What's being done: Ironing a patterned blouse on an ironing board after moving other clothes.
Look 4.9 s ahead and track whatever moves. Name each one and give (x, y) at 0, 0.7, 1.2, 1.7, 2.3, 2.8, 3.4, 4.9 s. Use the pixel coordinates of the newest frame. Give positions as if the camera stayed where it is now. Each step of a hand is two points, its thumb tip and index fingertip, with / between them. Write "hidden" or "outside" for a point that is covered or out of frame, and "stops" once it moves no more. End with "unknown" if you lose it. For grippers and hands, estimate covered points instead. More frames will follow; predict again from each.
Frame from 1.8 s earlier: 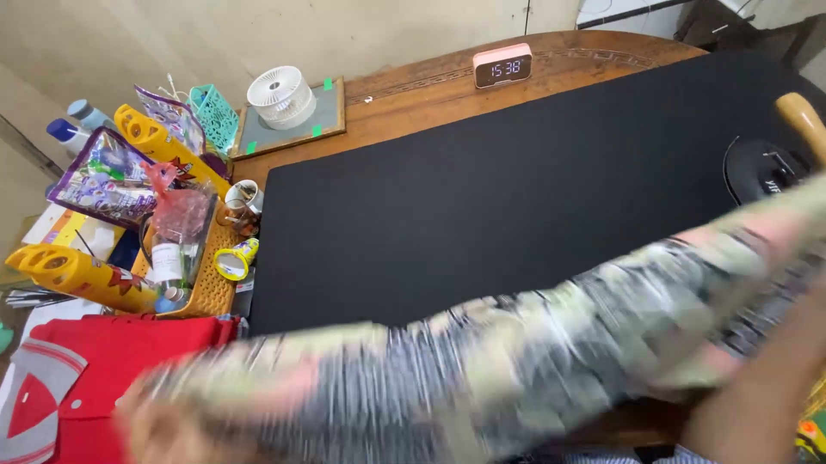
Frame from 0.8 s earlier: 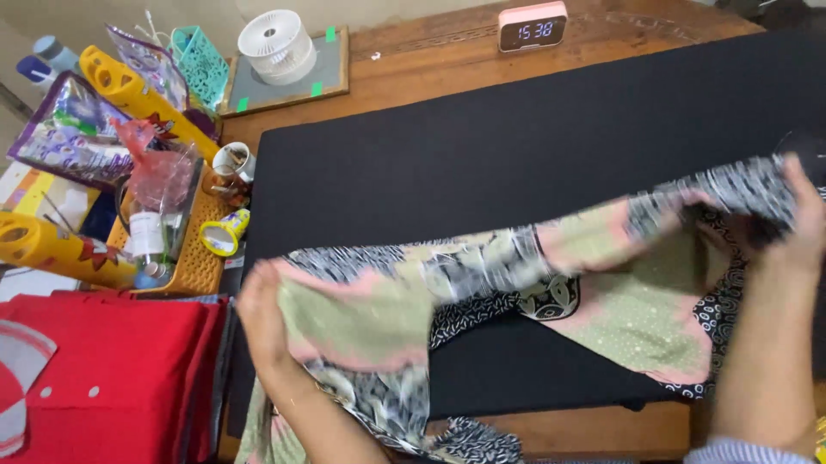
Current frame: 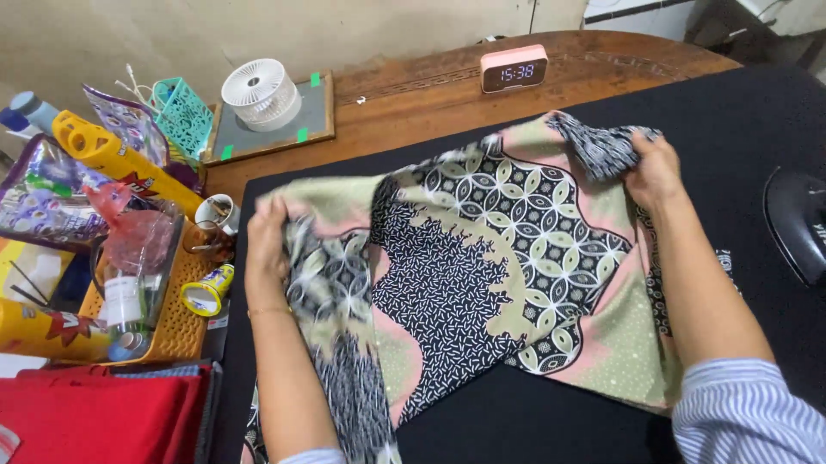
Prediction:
green, pink and black patterned blouse: (471, 264) (480, 279) (474, 281) (477, 287) (482, 279) (491, 269) (487, 292) (500, 307)
left hand: (288, 207)/(299, 210) (229, 197)/(249, 191) (291, 388)/(270, 375) (284, 396)/(285, 387) (336, 365)/(329, 370) (273, 289)/(294, 281) (261, 364)/(272, 361) (310, 328)/(296, 305)
right hand: (635, 134)/(631, 132) (657, 323)/(670, 293) (711, 336)/(724, 355) (788, 353)/(815, 344) (436, 430)/(424, 403) (362, 410)/(351, 389) (524, 438)/(517, 420) (740, 232)/(755, 228)

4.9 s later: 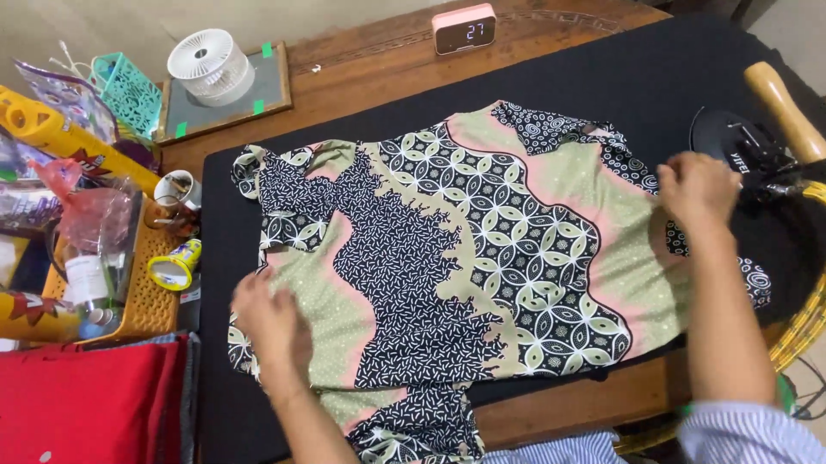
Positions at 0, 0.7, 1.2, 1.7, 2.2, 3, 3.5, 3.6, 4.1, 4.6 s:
left hand: (280, 293)/(264, 273) (305, 278)/(289, 265) (305, 279)/(289, 264) (305, 278)/(289, 265) (305, 279)/(289, 266) (305, 278)/(289, 265) (306, 276)/(290, 264) (306, 277)/(289, 264) (311, 255)/(291, 241) (287, 222)/(279, 210)
right hand: (663, 174)/(675, 170) (654, 204)/(675, 203) (653, 182)/(672, 174) (662, 181)/(696, 182) (669, 198)/(676, 198) (615, 150)/(625, 146) (641, 167)/(650, 161) (633, 171)/(649, 162) (538, 181)/(537, 176) (577, 113)/(591, 90)

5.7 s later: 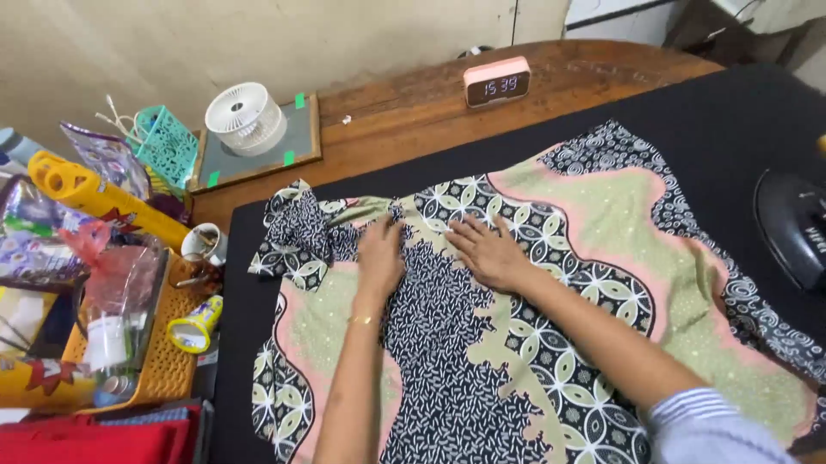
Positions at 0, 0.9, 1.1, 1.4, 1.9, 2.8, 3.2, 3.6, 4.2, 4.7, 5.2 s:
black iron with wooden handle: (800, 229) (800, 229) (800, 229) (800, 229) (800, 229) (800, 229) (822, 228) (809, 224) (441, 331) (402, 238) (323, 308)
left hand: (390, 246)/(395, 220) (375, 215)/(358, 202) (389, 290)/(370, 266) (365, 305)/(343, 285) (363, 303)/(342, 282) (269, 339)/(258, 343) (267, 340)/(261, 347) (267, 341)/(261, 348) (260, 333)/(257, 336) (280, 294)/(274, 306) (272, 298)/(268, 307)
right hand: (460, 256)/(449, 231) (573, 167)/(570, 142) (589, 235)/(586, 207) (718, 306)/(738, 294) outside (673, 273)/(690, 245) (782, 197)/(808, 187) (791, 202)/(825, 187) (438, 300)/(444, 283) (405, 204)/(409, 203) (331, 276)/(334, 275)

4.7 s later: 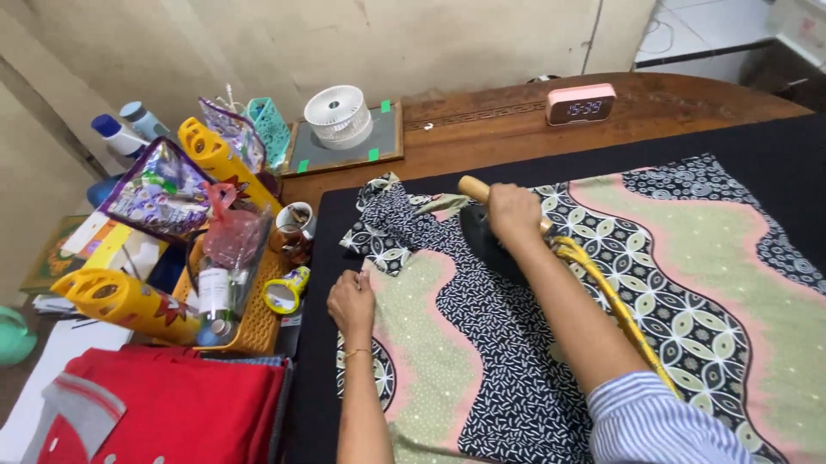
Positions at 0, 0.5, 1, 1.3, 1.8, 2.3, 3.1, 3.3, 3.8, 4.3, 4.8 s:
black iron with wooden handle: (501, 229) (425, 285) (416, 265) (421, 267) (534, 243) (583, 274) (730, 195) (735, 237) (819, 340) outside outside
right hand: (494, 204)/(497, 204) (420, 261)/(421, 260) (407, 236)/(408, 236) (411, 244)/(414, 245) (529, 210)/(531, 211) (581, 248)/(585, 245) (741, 168)/(753, 160) (740, 205)/(753, 201) outside outside (644, 235)/(645, 212)

